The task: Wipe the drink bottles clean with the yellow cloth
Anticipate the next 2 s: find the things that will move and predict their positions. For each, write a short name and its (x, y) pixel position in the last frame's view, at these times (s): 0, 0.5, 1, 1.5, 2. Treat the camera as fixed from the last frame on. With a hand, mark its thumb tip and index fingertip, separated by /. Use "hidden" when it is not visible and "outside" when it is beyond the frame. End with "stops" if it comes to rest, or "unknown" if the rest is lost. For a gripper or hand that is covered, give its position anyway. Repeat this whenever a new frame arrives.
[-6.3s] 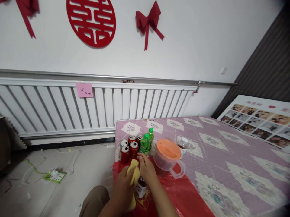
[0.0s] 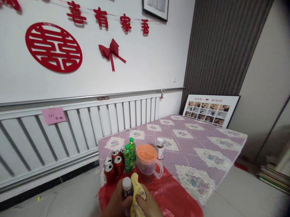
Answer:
yellow cloth: (137, 194) (138, 195) (137, 201) (140, 205) (148, 210)
left hand: (130, 199)/(131, 181) (127, 189)/(123, 176) (127, 190)/(128, 180) stops
right hand: (137, 197)/(133, 186) (138, 200)/(136, 184) (138, 208)/(133, 191) (138, 198)/(130, 187) outside/(144, 203)

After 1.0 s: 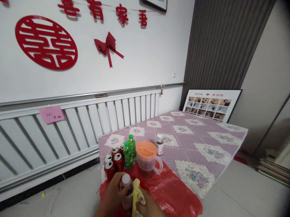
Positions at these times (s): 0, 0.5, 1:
yellow cloth: (137, 197) (140, 200) (148, 206)
right hand: (139, 204)/(133, 187) (138, 194)/(130, 184) (155, 216)/(143, 198)

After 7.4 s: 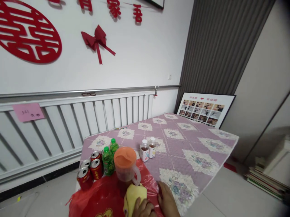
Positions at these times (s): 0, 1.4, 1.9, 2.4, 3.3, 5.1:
yellow cloth: (135, 198) (133, 191) (133, 191) (133, 199) (133, 214) (150, 215)
green plastic bottle: (108, 162) (110, 159) (112, 160) (104, 171) (102, 203) (101, 203)
green bottle cap: (106, 149) (110, 148) (112, 148) (102, 155) (103, 182) (102, 184)
left hand: (156, 216)/(154, 215) (102, 172)/(101, 160) (108, 151)/(109, 146) (92, 160)/(95, 153) (97, 191)/(99, 187) (98, 191)/(99, 186)

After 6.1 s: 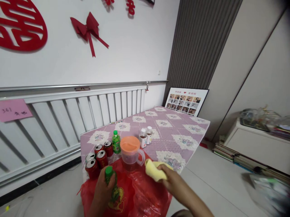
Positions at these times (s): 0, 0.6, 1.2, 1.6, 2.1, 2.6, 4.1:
yellow cloth: (157, 171) (156, 189) (158, 187) (158, 186) (160, 178) (157, 173) (164, 165)
right hand: (164, 182)/(156, 171) (157, 192)/(154, 185) outside/(148, 196) (157, 209)/(149, 196) (166, 174)/(164, 173) (158, 185)/(155, 170) (170, 175)/(164, 164)

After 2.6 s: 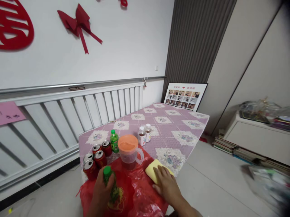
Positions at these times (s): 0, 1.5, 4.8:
yellow cloth: (156, 171) (163, 162) (155, 175)
right hand: (158, 183)/(155, 168) (169, 172)/(164, 161) (107, 177)/(110, 162)

